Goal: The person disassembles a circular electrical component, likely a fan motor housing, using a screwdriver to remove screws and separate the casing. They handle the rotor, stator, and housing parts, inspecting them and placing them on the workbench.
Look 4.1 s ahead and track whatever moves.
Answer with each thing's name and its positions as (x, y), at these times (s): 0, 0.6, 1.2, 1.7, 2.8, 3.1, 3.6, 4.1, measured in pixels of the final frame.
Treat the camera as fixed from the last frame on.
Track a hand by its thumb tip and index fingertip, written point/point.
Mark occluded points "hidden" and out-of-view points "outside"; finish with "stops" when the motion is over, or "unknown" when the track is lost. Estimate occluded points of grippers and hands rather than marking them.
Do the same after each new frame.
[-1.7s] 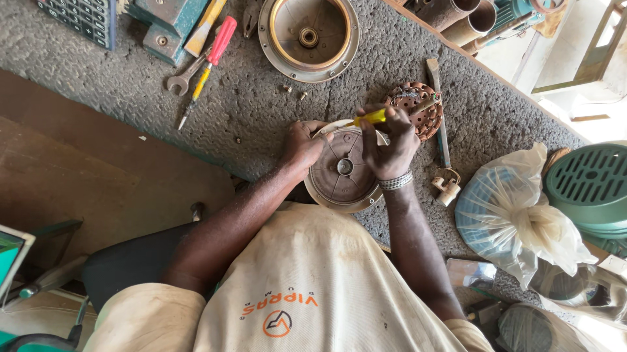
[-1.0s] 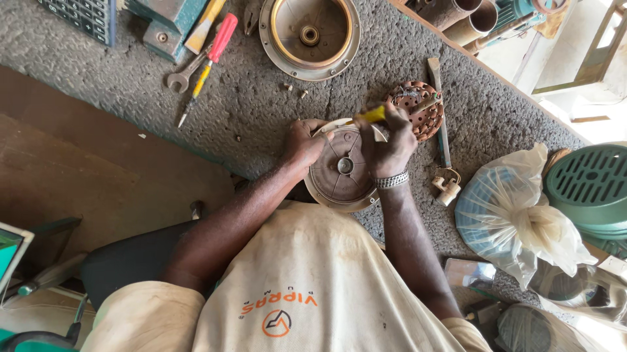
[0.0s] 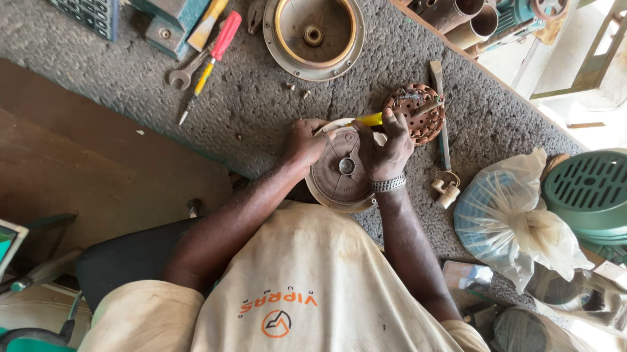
red round fan motor cover: (346, 165) (344, 165) (343, 165) (344, 167) (366, 165) (355, 164) stops
yellow-handled screwdriver: (362, 120) (365, 124) (365, 121) (364, 120) (428, 146) (399, 123) (387, 120) (381, 119)
left hand: (333, 135)/(336, 130) (333, 135)/(335, 129) (332, 134)/(334, 129) (332, 134)/(334, 123) (344, 137)/(349, 118) (341, 132)/(342, 115) stops
right hand: (359, 117)/(388, 115) (359, 119)/(398, 127) (359, 115)/(385, 109) (358, 118)/(379, 111) (420, 141)/(429, 134) (406, 115)/(414, 107) (384, 115)/(395, 104) (369, 112)/(380, 104)

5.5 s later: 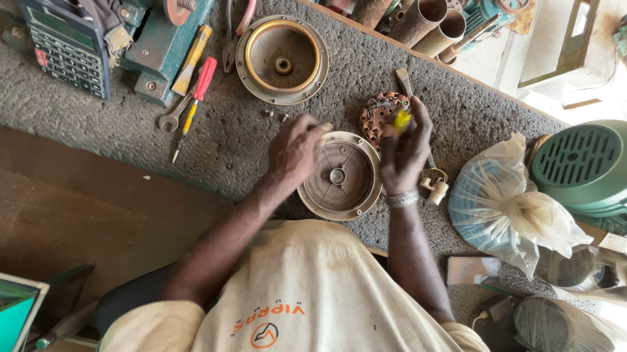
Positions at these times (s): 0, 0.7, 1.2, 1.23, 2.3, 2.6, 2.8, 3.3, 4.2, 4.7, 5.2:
red round fan motor cover: (338, 176) (340, 173) (339, 173) (339, 174) (338, 172) (339, 171) (339, 172) (339, 170) (334, 168) (337, 171) (350, 156)
yellow-handled screwdriver: (401, 121) (387, 165) (387, 166) (387, 167) (384, 186) (383, 188) (383, 187) (384, 186) (403, 174) (392, 164) (391, 164)
left hand: (319, 142)/(325, 128) (340, 131)/(336, 128) (287, 134)/(282, 125) (286, 135)/(282, 125) (298, 180)/(303, 161) (291, 175)/(290, 164) (292, 176)/(293, 166) (293, 172)/(297, 149) (262, 113)/(261, 114) (320, 209)/(331, 198) (332, 162)/(332, 156)
right hand: (391, 123)/(415, 101) (376, 167)/(389, 147) (374, 170)/(386, 151) (375, 170)/(386, 151) (367, 185)/(379, 177) (366, 187)/(376, 180) (366, 186)/(376, 179) (368, 186)/(377, 179) (399, 173)/(405, 165) (384, 184)/(389, 172) (387, 176)/(388, 154)

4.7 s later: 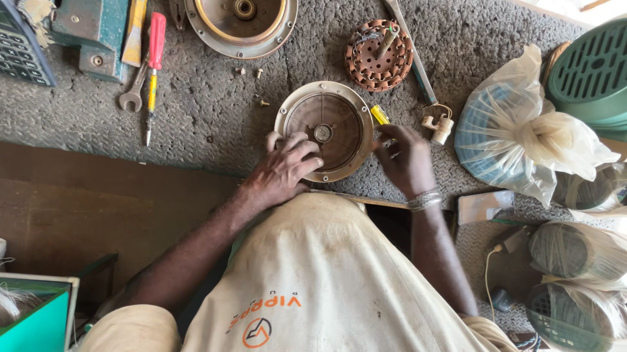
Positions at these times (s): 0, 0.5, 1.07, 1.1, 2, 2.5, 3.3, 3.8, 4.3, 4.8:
red round fan motor cover: (323, 132) (331, 115) (308, 105) (309, 103) (316, 114) (316, 114) (317, 113) (318, 113) (300, 84) (306, 78)
yellow-handled screwdriver: (381, 118) (381, 117) (380, 117) (382, 113) (376, 143) (342, 154) (340, 158) (336, 161) (319, 131) (310, 135)
gold trim ring: hidden (332, 127) (310, 101) (311, 100) hidden hidden hidden hidden hidden hidden
left hand: (307, 178)/(317, 164) (305, 129)/(306, 120) (295, 90)/(284, 89) (297, 92)/(283, 90) (307, 165)/(314, 151) (308, 161)/(311, 150) (308, 161)/(310, 148) (309, 162)/(312, 152) (298, 138)/(304, 130) (295, 127)/(303, 116)
right hand: (374, 143)/(378, 127) (372, 135)/(373, 109) (378, 118)/(389, 108) (380, 116)/(390, 108) (369, 149)/(406, 129) (329, 159)/(347, 143) (324, 157)/(348, 146) (321, 161)/(344, 149) (306, 135)/(319, 112) (305, 139)/(296, 127)

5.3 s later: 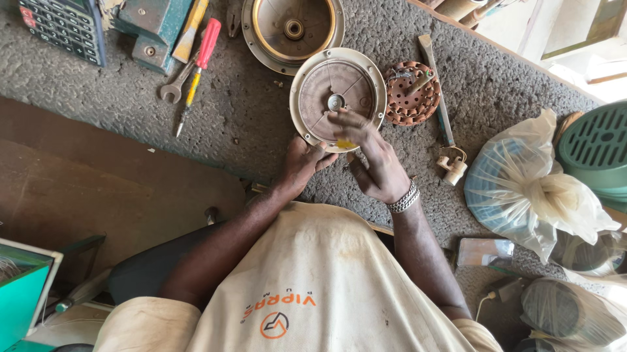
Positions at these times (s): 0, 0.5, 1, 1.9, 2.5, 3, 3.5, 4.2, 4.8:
red round fan motor cover: (337, 100) (337, 100) (338, 99) (335, 108) (336, 109) (341, 111) (373, 91) (363, 111) (346, 111)
yellow-handled screwdriver: (344, 144) (348, 134) (367, 149) (352, 153) (370, 144) (358, 153) (425, 120) (416, 145) (405, 143)
gold trim ring: hidden hidden hidden hidden hidden (326, 124) (306, 107) (239, 92) (239, 92)
left hand: (324, 141)/(330, 135) (325, 142)/(332, 132) (329, 144)/(339, 140) (327, 153)/(326, 138) (319, 146)/(320, 136) (323, 143)/(324, 138) (299, 123)/(296, 101) (247, 111)/(230, 85) (293, 110)/(299, 99)
right hand: (348, 151)/(341, 133) (353, 136)/(346, 113) (357, 155)/(355, 138) (346, 155)/(346, 149) (360, 146)/(356, 131) (342, 164)/(347, 148) (409, 116)/(404, 113) (430, 123)/(415, 122) (399, 127)/(392, 117)

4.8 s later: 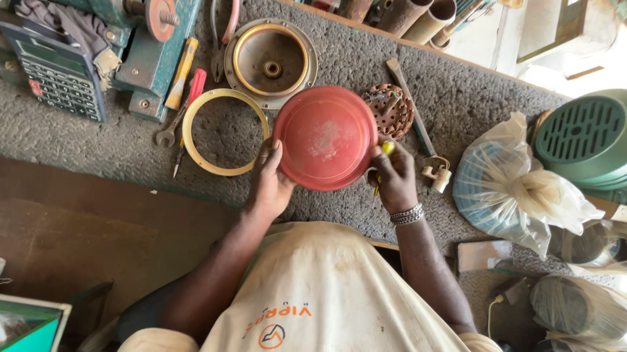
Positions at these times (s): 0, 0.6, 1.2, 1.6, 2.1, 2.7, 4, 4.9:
red round fan motor cover: (325, 138) (315, 143) (324, 148) (332, 150) (325, 147) (306, 136) (312, 159) (452, 130)
yellow-handled screwdriver: (383, 161) (368, 174) (377, 174) (384, 175) (366, 209) (396, 181) (453, 117) hidden
left hand: (276, 142)/(281, 131) (291, 180)/(276, 127) (299, 182)/(292, 146) (306, 185)/(302, 150) (293, 136)/(329, 117) (292, 117)/(330, 104) (285, 129)/(330, 117) (457, 180)/(387, 87)
right hand: (375, 147)/(369, 139) (359, 156)/(354, 149) (372, 160)/(364, 150) (382, 162)/(374, 152) (353, 194)/(350, 193) (369, 174)/(376, 169) (418, 110)/(420, 101) (468, 106)/(450, 94)

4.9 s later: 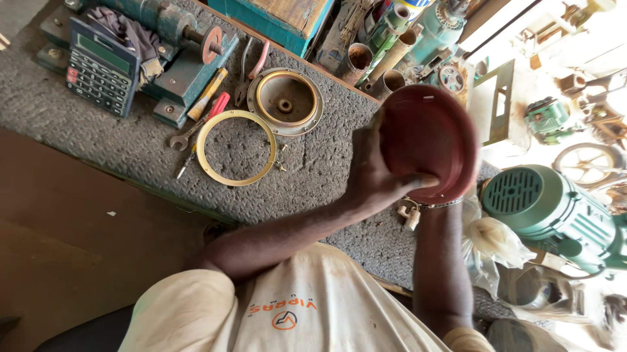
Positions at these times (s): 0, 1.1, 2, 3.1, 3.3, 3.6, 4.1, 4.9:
red round fan motor cover: (429, 145) (299, 122) (306, 134) (188, 141) (186, 148) (212, 154) (405, 128) (380, 156)
yellow-handled screwdriver: hidden (469, 165) (429, 205) (307, 185) (285, 171) (328, 167) (455, 146) (425, 163)
copper-wound stator with shaft: hidden (422, 158) (379, 206) stops
left hand: (433, 187)/(379, 110) (265, 136)/(278, 124) (272, 141)/(275, 129) (154, 152)/(152, 135) (150, 159)/(149, 140) (171, 162)/(178, 148) (334, 153)/(329, 136) (209, 156)/(190, 150)
right hand: (438, 132)/(424, 124) (446, 150)/(446, 148) (400, 208)/(404, 194) (298, 186)/(298, 187) (276, 171)/(269, 164) (310, 173)/(304, 162) (436, 137)/(438, 131) (407, 163)/(424, 149)

